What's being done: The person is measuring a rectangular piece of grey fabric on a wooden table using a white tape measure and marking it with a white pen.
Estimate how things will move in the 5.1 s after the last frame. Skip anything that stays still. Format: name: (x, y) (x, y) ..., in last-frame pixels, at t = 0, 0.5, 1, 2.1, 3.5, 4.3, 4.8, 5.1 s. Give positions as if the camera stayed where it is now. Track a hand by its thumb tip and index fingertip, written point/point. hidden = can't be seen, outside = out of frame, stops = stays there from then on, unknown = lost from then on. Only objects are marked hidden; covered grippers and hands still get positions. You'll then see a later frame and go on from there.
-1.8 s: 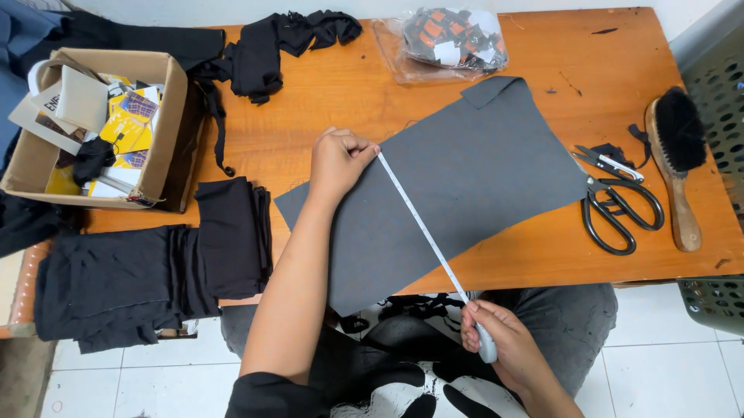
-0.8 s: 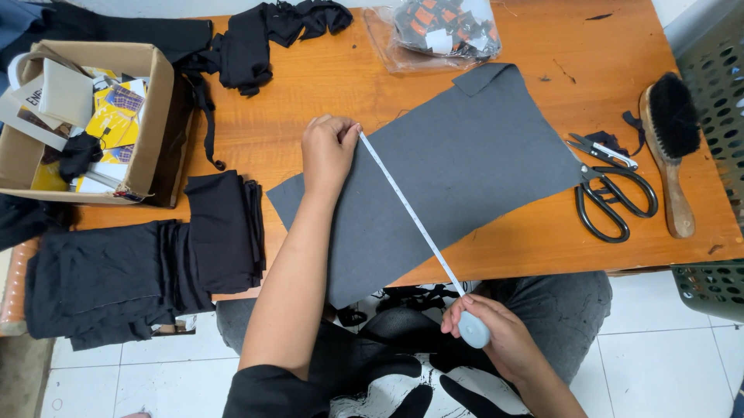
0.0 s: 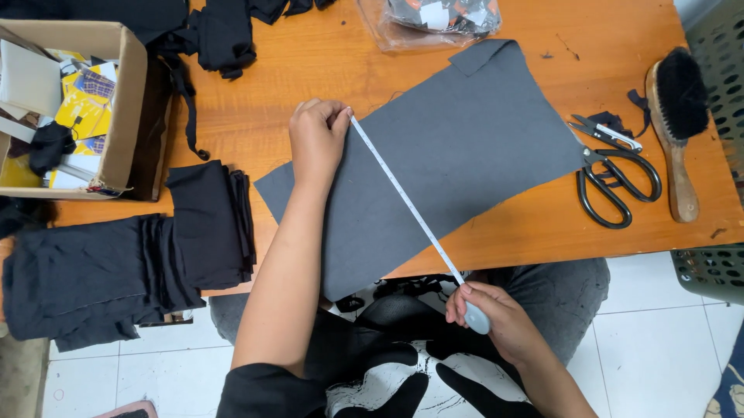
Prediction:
white retractable tape measure: (414, 211) (415, 212) (423, 215) (467, 193) (461, 187) (467, 191) stops
left hand: (347, 111)/(347, 119) (348, 111)/(347, 121) (350, 111)/(351, 122) (391, 88)/(388, 102) (388, 86)/(386, 91) (397, 85)/(400, 98) (397, 110)/(399, 103) (450, 140)/(402, 94)
right hand: (462, 287)/(461, 317) (463, 285)/(464, 314) (473, 286)/(472, 317) (518, 267)/(518, 290) (516, 262)/(514, 286) stops

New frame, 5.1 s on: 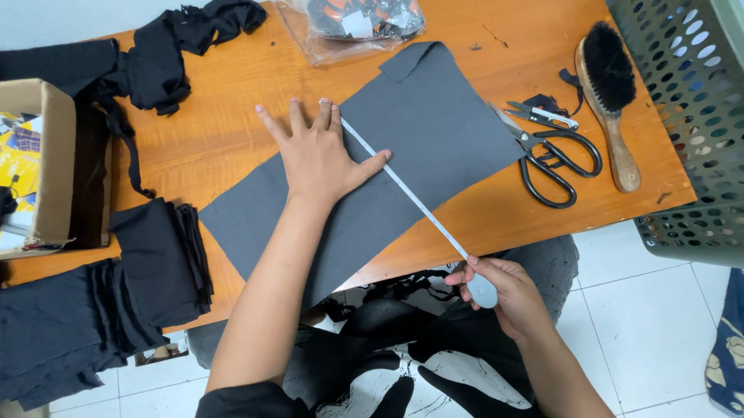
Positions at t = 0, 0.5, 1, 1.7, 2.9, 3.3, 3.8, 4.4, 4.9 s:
white retractable tape measure: (410, 195) (417, 203) (408, 196) (409, 196) (406, 196) (367, 154) (395, 169) (405, 161) (398, 173)
left hand: (383, 149)/(333, 109) (397, 176)/(330, 105) (395, 175)/(329, 104) (394, 174)/(332, 110) (395, 187)/(329, 110) (356, 164)/(326, 109) (345, 150)/(318, 99) (335, 144)/(307, 102) (359, 148)/(335, 108)
right hand: (469, 256)/(468, 283) (469, 272)/(489, 274) (460, 272)/(480, 264) (428, 252)/(426, 217) (491, 202)/(485, 197) (259, 219)/(247, 215) (53, 187)/(54, 196) (43, 212)/(66, 188) outside

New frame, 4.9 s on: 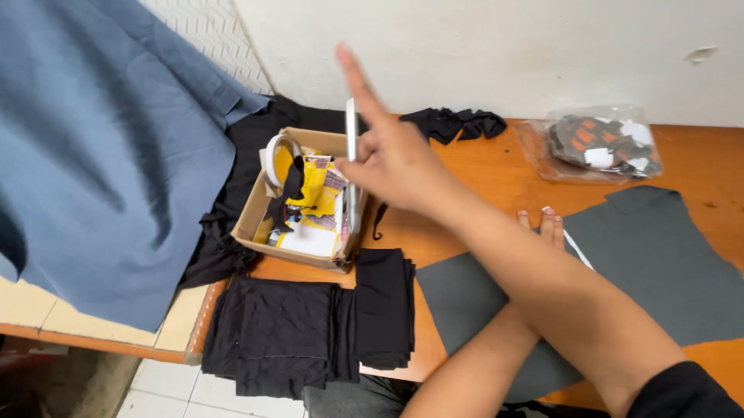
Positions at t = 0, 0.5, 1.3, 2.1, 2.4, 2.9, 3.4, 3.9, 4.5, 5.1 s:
white retractable tape measure: (632, 309) (641, 325) stops
silver-white pen: (352, 157) outside (713, 331) outside outside (737, 334) (721, 326) stops
left hand: (571, 266)/(557, 223) (637, 320)/(573, 224) (639, 317)/(572, 220) (642, 320)/(573, 222) (643, 319)/(575, 221) stops
right hand: (344, 177)/(335, 126) outside/(723, 279) (660, 343)/(666, 354) outside outside (675, 339)/(671, 344) (663, 335)/(678, 349) stops

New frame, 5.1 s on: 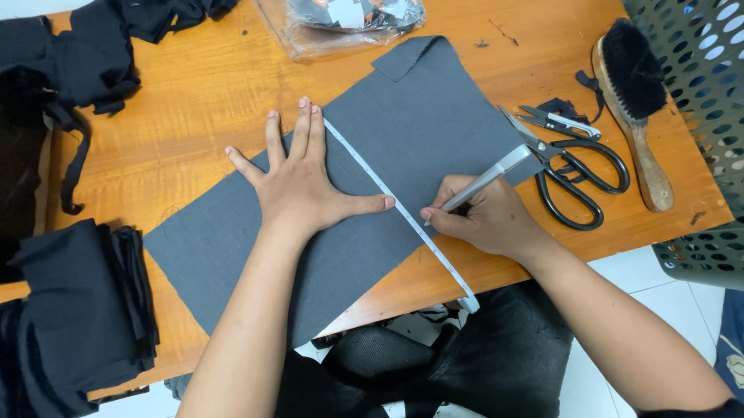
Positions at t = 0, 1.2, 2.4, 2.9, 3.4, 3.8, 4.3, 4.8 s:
silver-white pen: (478, 185) (481, 188) (477, 184) (473, 186) (478, 333) (480, 342) (475, 359) (486, 363)
right hand: (424, 212)/(444, 224) (428, 219)/(445, 229) (424, 212)/(442, 223) (421, 215)/(439, 226) (425, 303)/(466, 307) (446, 304)/(475, 307) (470, 313)/(460, 311) (489, 317)/(465, 314)

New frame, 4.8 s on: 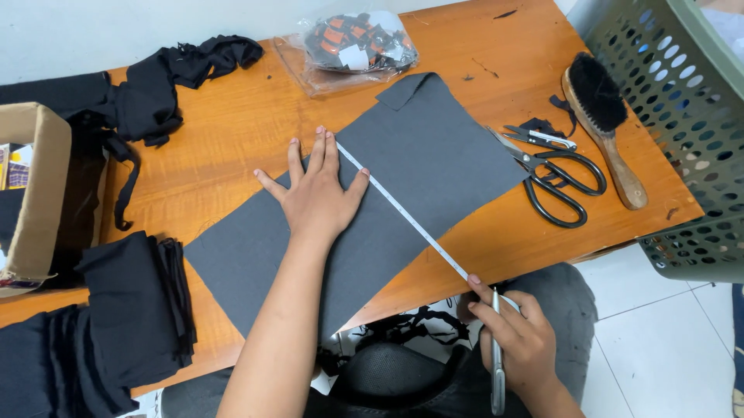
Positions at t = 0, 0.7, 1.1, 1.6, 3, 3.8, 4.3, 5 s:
white retractable tape measure: (412, 221) (412, 220) (410, 215) (408, 214) (403, 217) (403, 216) (402, 215) (385, 230)
silver-white pen: (498, 352) (499, 348) (499, 347) (499, 348) (472, 292) (473, 293) (472, 291) (451, 339)
left hand: (365, 166)/(329, 132) (370, 171)/(330, 132) (379, 177)/(316, 117) (379, 178)/(321, 129) (401, 210)/(334, 137) (401, 209)/(333, 137) (400, 208)/(333, 137) (336, 161)/(333, 160)
right hand: (497, 310)/(475, 309) (495, 308)/(475, 309) (492, 308)/(477, 309) (492, 310)/(477, 311) (452, 263)/(441, 249) (445, 274)/(442, 263) (454, 267)/(438, 252) (438, 309)/(435, 305)

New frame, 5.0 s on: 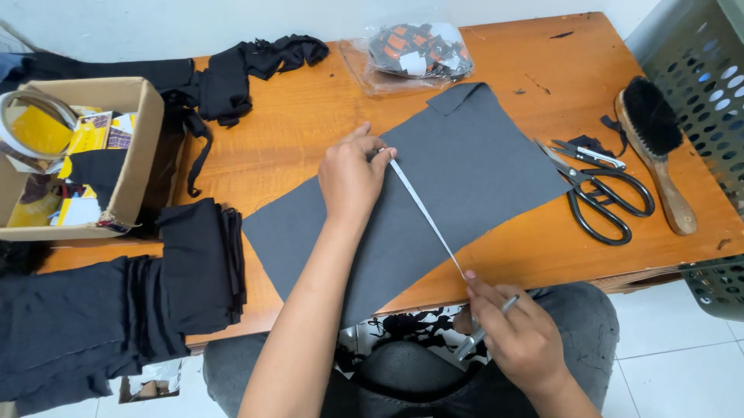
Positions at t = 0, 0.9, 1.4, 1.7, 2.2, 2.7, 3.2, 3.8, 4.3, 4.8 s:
white retractable tape measure: (430, 221) (408, 259) (415, 263) (364, 264) (352, 269) (347, 267) stops
silver-white pen: (486, 329) (472, 319) (507, 347) (455, 350) (435, 366) (430, 373) (413, 382) (408, 379) stops
left hand: (389, 153)/(386, 152) (349, 206)/(343, 208) (351, 191)/(339, 191) (310, 208)/(312, 198) (286, 199)/(300, 189) (291, 198)/(295, 187) (279, 197)/(297, 188) (276, 197)/(295, 188) (292, 200)/(295, 187) (291, 199)/(296, 189)
right hand: (475, 299)/(473, 295) (483, 310)/(465, 309) (471, 328)/(495, 327) (421, 335)/(446, 336) (408, 343)/(426, 355) (405, 346)/(417, 364) (389, 353)/(405, 368) (388, 348)/(398, 363) (389, 349)/(399, 362) (402, 346)/(401, 365)

